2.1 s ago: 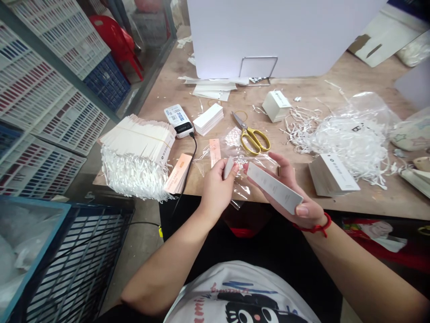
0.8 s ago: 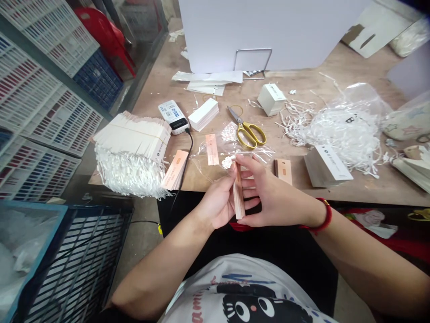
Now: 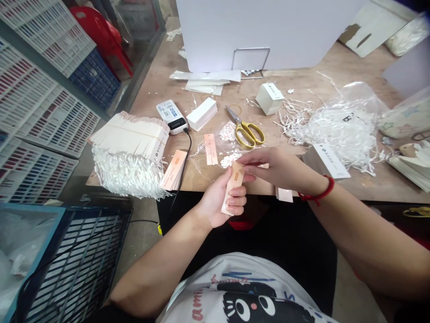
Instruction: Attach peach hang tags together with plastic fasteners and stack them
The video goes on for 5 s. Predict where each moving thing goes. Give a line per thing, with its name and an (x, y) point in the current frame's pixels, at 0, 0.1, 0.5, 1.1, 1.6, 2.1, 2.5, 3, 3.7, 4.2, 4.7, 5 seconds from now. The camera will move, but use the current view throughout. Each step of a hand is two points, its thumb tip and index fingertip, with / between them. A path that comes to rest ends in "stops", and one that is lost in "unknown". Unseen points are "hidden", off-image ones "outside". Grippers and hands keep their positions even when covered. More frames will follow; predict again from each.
stack of peach hang tags: (232, 188) (233, 189) (231, 187) (233, 188) (230, 179) (233, 178) (232, 178) (235, 171) (252, 174) (257, 178) (277, 170) (328, 177)
left hand: (232, 167)/(252, 179) (232, 167)/(253, 179) (232, 168)/(233, 162) (239, 179)/(235, 163) (235, 171)/(229, 154) (240, 169)/(232, 154) (238, 169)/(232, 154) (243, 170)/(238, 154) (204, 204)/(200, 182) (234, 171)/(233, 166) (232, 160)/(233, 163) (231, 162)/(232, 164)
right hand: (244, 166)/(236, 165) (244, 164)/(239, 167) (240, 163)/(239, 167) (243, 166)/(239, 171) (244, 174)/(231, 162) (241, 170)/(232, 163) (239, 170)/(233, 164) (230, 199)/(229, 152) (262, 181)/(242, 149) (278, 182)/(246, 150) (312, 169)/(262, 140) (359, 192)/(301, 136)

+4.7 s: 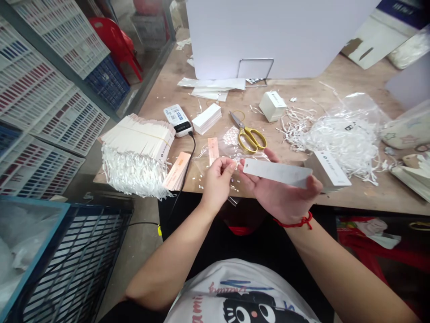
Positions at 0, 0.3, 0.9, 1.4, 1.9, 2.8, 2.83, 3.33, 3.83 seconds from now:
stack of peach hang tags: (277, 174) (326, 181) (288, 188) stops
left hand: (234, 163)/(235, 166) (233, 165)/(234, 167) (232, 168)/(234, 170) (192, 191)/(194, 176) (193, 197)/(198, 182) (210, 167)/(218, 166) (209, 167)/(218, 164) (194, 171)/(200, 170) (173, 185)/(183, 171)
right hand: (311, 174)/(263, 145) (353, 196)/(301, 142) (286, 205)/(275, 165) (208, 201)/(205, 187) (203, 195)/(198, 186) (234, 170)/(233, 172) (231, 171)/(229, 173) (201, 186)/(200, 175) (195, 196)/(196, 191)

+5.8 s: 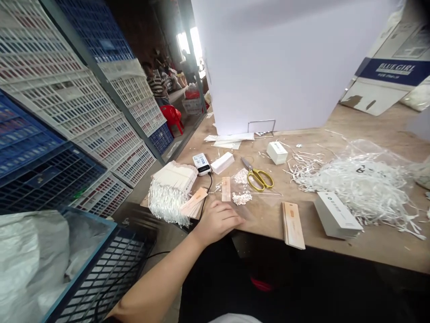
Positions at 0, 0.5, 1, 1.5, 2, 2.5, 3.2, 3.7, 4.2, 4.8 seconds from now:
clear plastic film with paper scraps: (241, 199) (241, 199) (234, 201) (237, 197) (234, 191) (234, 191) (237, 187) (234, 191) (230, 198) (224, 185)
left hand: (241, 225)/(245, 222) (238, 222)/(241, 215) (237, 222)/(241, 217) (229, 209)/(234, 207) (225, 200)/(230, 198) (233, 213)/(235, 212) (235, 203)/(241, 201) (223, 210)/(228, 206) (229, 225)/(230, 224) (223, 208)/(227, 206)

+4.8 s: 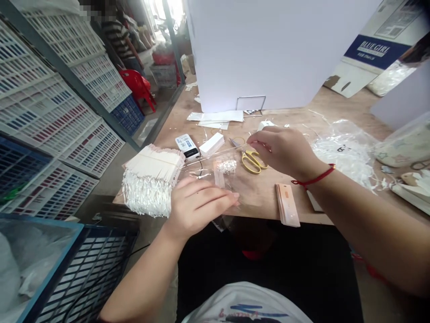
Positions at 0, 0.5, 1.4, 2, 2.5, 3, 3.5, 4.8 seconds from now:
thick stack of peach hang tags: (183, 193) (183, 193) (183, 193) (183, 193) (183, 193) (183, 193) (183, 193) (191, 185)
clear plastic film with paper scraps: (224, 172) (229, 175) (227, 169) (234, 169) (234, 169) (228, 166) (232, 165) (227, 174)
left hand: (231, 202)/(237, 201) (236, 216)/(241, 214) (226, 191)/(225, 171) (226, 183)/(232, 173) (228, 188)/(233, 177) (238, 189)/(237, 173) (227, 174)/(235, 167) (195, 194)/(190, 178)
right hand: (258, 140)/(249, 145) (242, 155)/(239, 148) (243, 159)/(244, 148) unknown

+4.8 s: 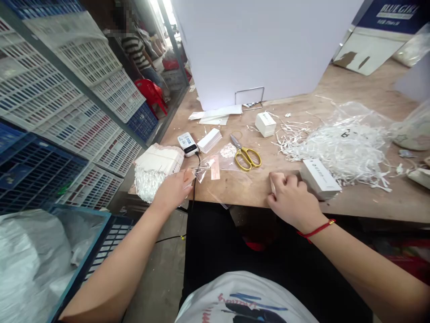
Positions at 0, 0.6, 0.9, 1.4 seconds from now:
left hand: (190, 184)/(187, 171) (189, 185)/(188, 181) (191, 189)/(186, 179) (194, 193)/(190, 187)
right hand: (274, 191)/(274, 176) (262, 197)/(257, 176) (229, 228)/(216, 211) (189, 239)/(187, 222)

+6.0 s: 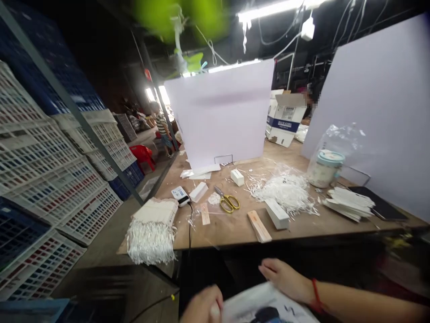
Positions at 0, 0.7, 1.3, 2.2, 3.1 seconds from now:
thick stack of peach hang tags: hidden (230, 254) (218, 242) (205, 242) (206, 239)
right hand: (255, 271)/(258, 281) (235, 273)/(233, 255) (224, 251)/(226, 247) (216, 227)/(217, 222) (215, 227)/(213, 218)

